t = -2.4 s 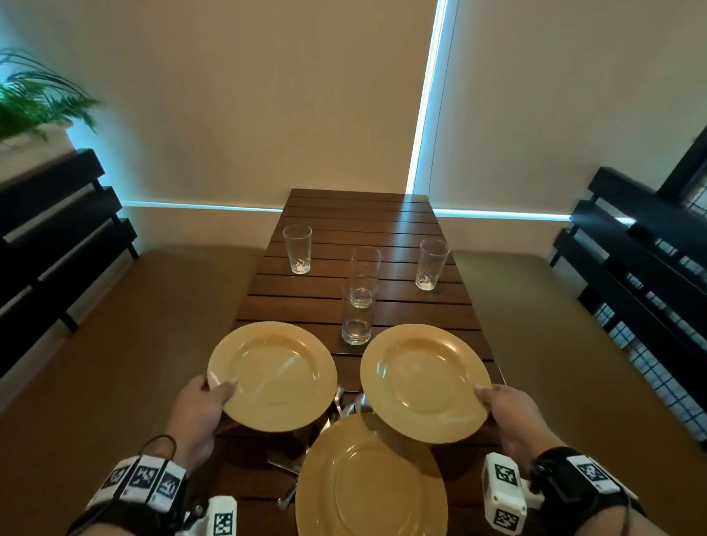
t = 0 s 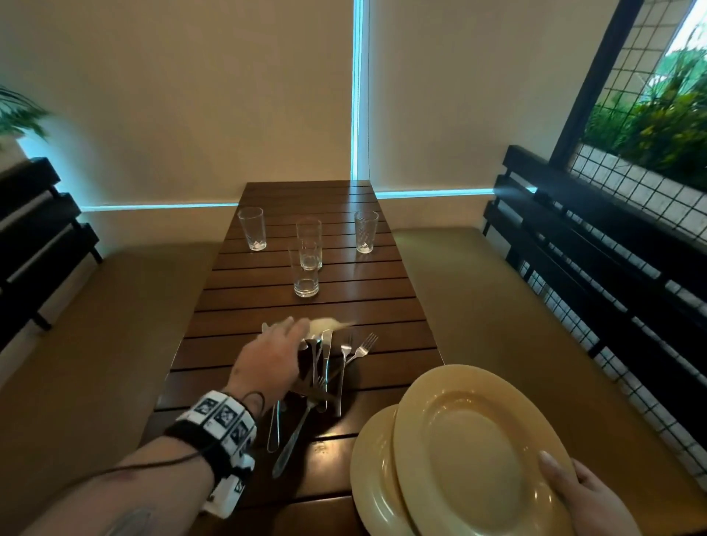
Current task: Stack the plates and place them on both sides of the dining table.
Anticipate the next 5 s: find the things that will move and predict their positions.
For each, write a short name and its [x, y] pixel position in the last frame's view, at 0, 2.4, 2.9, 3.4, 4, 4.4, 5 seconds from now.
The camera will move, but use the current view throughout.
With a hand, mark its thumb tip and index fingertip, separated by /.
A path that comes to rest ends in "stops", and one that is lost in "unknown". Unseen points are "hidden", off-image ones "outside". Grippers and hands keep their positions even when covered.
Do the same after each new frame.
yellow plate: [376, 470] hidden hidden hidden hidden hidden [227, 314]

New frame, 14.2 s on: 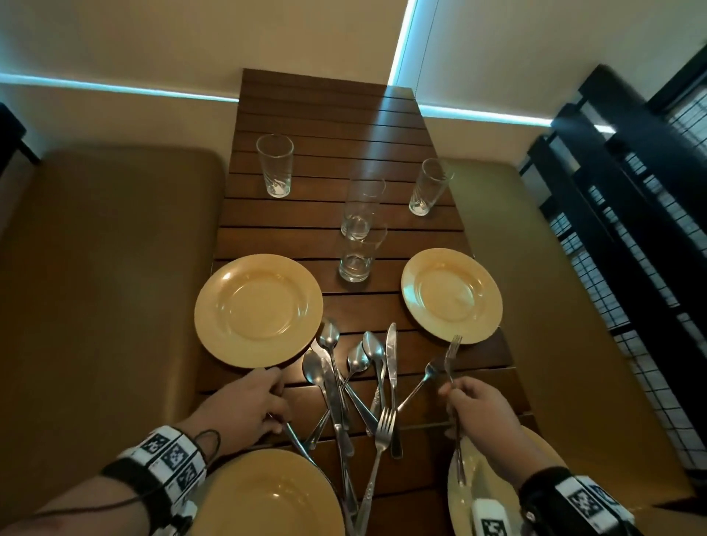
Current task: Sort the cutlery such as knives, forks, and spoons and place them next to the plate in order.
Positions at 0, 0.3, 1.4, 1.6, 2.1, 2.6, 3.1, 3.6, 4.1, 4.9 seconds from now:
silver table knife: [298, 444] [319, 455] [463, 372] [483, 378] [496, 379] [496, 372] [498, 376] [479, 373] [481, 369] hidden
silver table knife: [337, 420] [337, 420] [337, 420] [337, 420] [335, 420] [334, 359] [347, 348] [403, 365] stops
small silver fork: [454, 398] [478, 409] [490, 376] [510, 377] [529, 372] [530, 370] [532, 369] [515, 363] hidden hidden
silver spoon: [329, 339] [329, 339] [329, 339] [329, 339] [329, 339] [329, 339] [333, 332] [460, 336] [476, 344] [517, 360]
bunch of silver cutlery: hidden hidden hidden hidden hidden hidden hidden hidden [495, 410] [540, 431]
left hand: [288, 425]/[297, 414] [293, 420]/[294, 417] [416, 422]/[406, 434] [346, 413]/[340, 434] [339, 418]/[342, 431] [337, 357]/[336, 366] [339, 371]/[335, 375] [456, 385]/[461, 391] [490, 413]/[490, 396] [347, 377]/[334, 371]
right hand: [448, 391]/[438, 398] [473, 399]/[459, 403] [480, 388]/[461, 394] [490, 397]/[486, 402] [509, 398]/[500, 398] [512, 393]/[500, 392] [516, 397]/[499, 392] [498, 387]/[475, 383] [489, 389]/[464, 383] [524, 403]/[505, 415]

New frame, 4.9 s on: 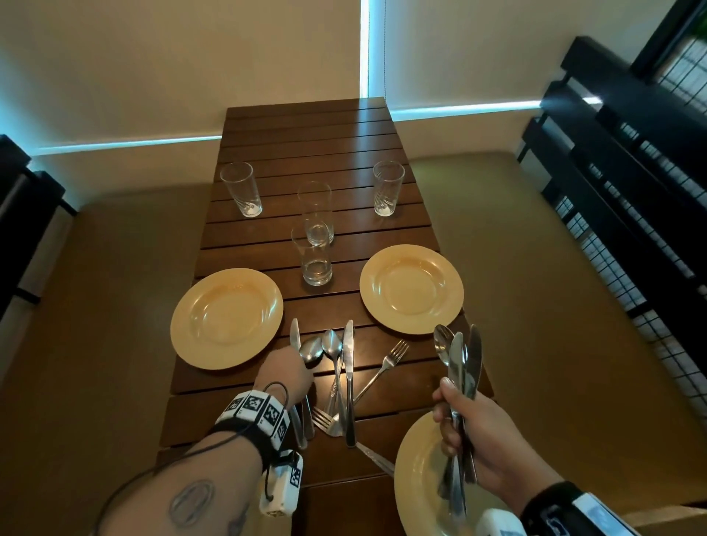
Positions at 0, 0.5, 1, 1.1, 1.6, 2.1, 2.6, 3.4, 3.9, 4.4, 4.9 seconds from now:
silver table knife: [349, 378] [349, 378] [349, 378] [349, 378] [349, 378] [349, 378] [342, 344] [389, 364] hidden hidden hidden
silver spoon: [443, 343] [455, 335] [450, 329] [443, 322] hidden hidden hidden hidden hidden hidden hidden
silver spoon: [312, 354] [333, 343] [322, 342] [326, 330] [401, 330] hidden hidden hidden hidden hidden hidden
silver spoon: [333, 347] hidden hidden hidden hidden hidden [347, 340] [391, 308] hidden hidden hidden
bunch of silver cutlery: [460, 409] [472, 400] [467, 392] [459, 388] [413, 384] [453, 405] [475, 413] [436, 387] [435, 378] [474, 250] [453, 292]
left hand: [300, 372]/[291, 369] [338, 364]/[337, 375] [327, 364]/[322, 376] [334, 357]/[333, 369] [402, 366]/[402, 373] [350, 377]/[330, 383] [337, 375]/[334, 375] [398, 362]/[395, 367] [438, 386]/[433, 381] [407, 313]/[447, 322] [406, 321]/[445, 328]
right hand: [443, 382]/[430, 396] [453, 376]/[443, 389] [447, 373]/[443, 388] [440, 371]/[430, 378] [403, 362]/[382, 367] [430, 389]/[435, 422] [443, 413]/[450, 420] [420, 374]/[405, 369] [419, 352]/[405, 365] [413, 257]/[414, 271] [406, 281]/[400, 298]

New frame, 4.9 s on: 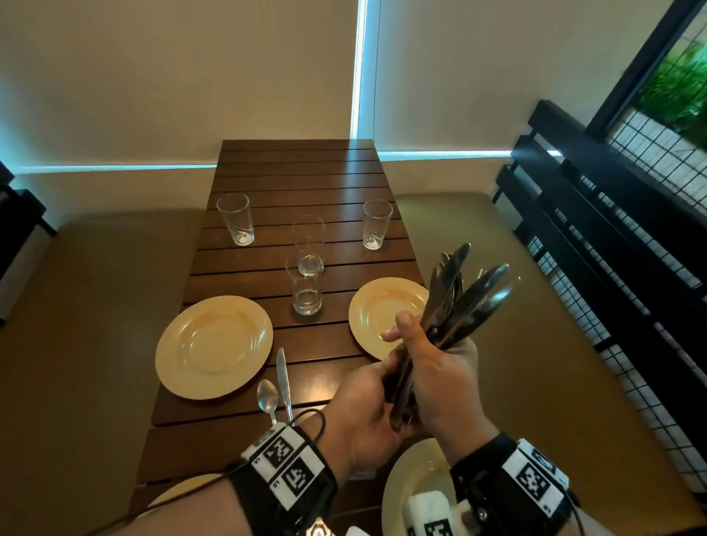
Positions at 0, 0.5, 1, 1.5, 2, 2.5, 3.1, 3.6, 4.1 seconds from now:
silver fork: [367, 405] [367, 405] [381, 395] [283, 392] [275, 393] [286, 340] [396, 373] hidden hidden
large silver fork: [353, 477] [353, 477] [353, 477] [353, 477] [353, 477] [353, 477] [353, 477] [353, 477] [326, 517]
silver spoon: [267, 398] [267, 398] [267, 398] [267, 398] [267, 389] [284, 333] [389, 366] hidden hidden
bunch of silver cutlery: [442, 326] [476, 374] [504, 431] [487, 423] [472, 413] [449, 416] [416, 412] [433, 413] [439, 423]
left hand: [398, 353]/[434, 360] [362, 373]/[361, 378] [367, 412]/[365, 412] [277, 397]/[277, 416] [274, 417]/[268, 420] [287, 356]/[284, 351] [394, 401]/[394, 393] [353, 404]/[357, 406] [302, 497]/[304, 496]
right hand: [401, 316]/[396, 331] [454, 354]/[447, 362] [473, 418]/[479, 442] [458, 415]/[470, 436] [447, 403]/[452, 420] [425, 399]/[413, 404] [401, 397]/[379, 400] [411, 395]/[407, 408] [416, 406]/[414, 409]

